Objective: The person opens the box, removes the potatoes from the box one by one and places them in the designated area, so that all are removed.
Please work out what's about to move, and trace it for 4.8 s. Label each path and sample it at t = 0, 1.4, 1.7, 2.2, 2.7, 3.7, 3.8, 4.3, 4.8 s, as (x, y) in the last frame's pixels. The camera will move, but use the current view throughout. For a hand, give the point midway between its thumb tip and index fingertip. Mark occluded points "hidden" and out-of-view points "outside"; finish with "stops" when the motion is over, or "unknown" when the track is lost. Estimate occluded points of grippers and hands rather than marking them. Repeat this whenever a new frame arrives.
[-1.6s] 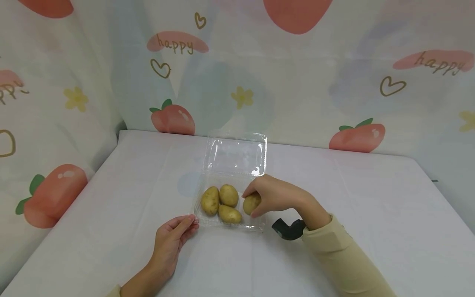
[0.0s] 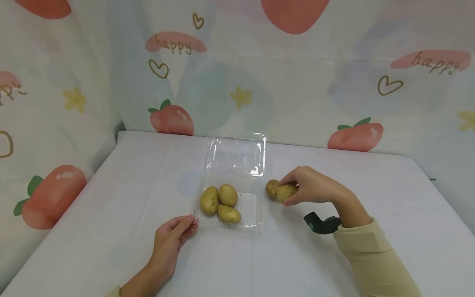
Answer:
right hand: (289, 196) (297, 194) (297, 191) (298, 187) (297, 184) (295, 183) (295, 182) (294, 177) (281, 179)

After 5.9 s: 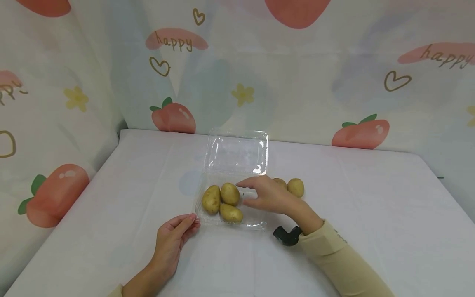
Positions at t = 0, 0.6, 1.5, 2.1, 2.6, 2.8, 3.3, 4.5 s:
oval yellow potato: (230, 194) (230, 194) (230, 194) (229, 195) (230, 195) (231, 196) (237, 194) (266, 178)
right hand: (249, 194) (242, 194) (240, 197) (237, 194) (238, 195) (240, 195) (244, 196) (272, 179)

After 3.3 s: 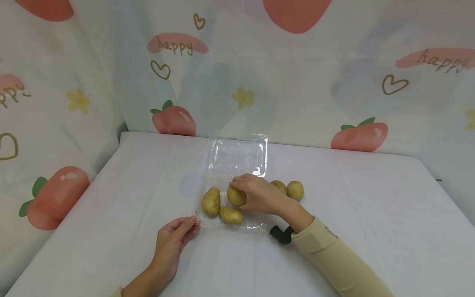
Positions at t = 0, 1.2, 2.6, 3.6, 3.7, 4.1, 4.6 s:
oval yellow potato: (237, 196) (265, 180) (307, 181) (315, 189) stops
right hand: (244, 198) (271, 181) (313, 183) (321, 190) stops

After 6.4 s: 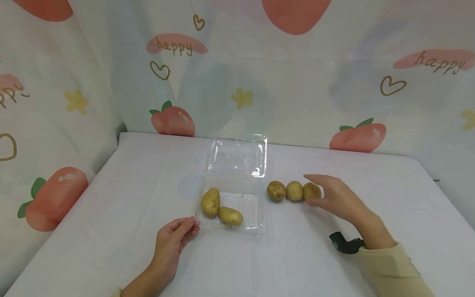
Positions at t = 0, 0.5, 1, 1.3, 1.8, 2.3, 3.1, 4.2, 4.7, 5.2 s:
right hand: (314, 190) (298, 193) (282, 198) (272, 200) (261, 202) (250, 209) (241, 212) (237, 215) stops

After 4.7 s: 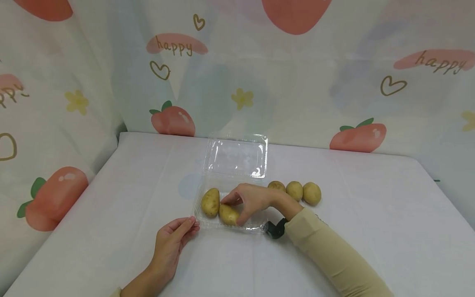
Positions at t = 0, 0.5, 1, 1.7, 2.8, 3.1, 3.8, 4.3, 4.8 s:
elongated yellow potato: (229, 214) (229, 213) (232, 210) (239, 199) (272, 193) (276, 197) (280, 206) (283, 213) (282, 217)
right hand: (237, 215) (237, 213) (238, 208) (246, 199) (279, 192) (283, 196) (286, 205) (289, 212) (290, 216)

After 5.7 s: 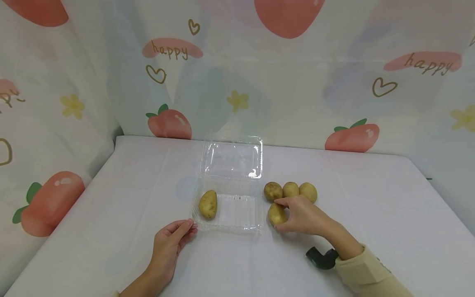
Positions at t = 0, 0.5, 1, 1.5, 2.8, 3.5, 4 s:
right hand: (285, 214) (284, 213) (284, 213) (286, 211) (246, 196) (230, 202) (224, 202)

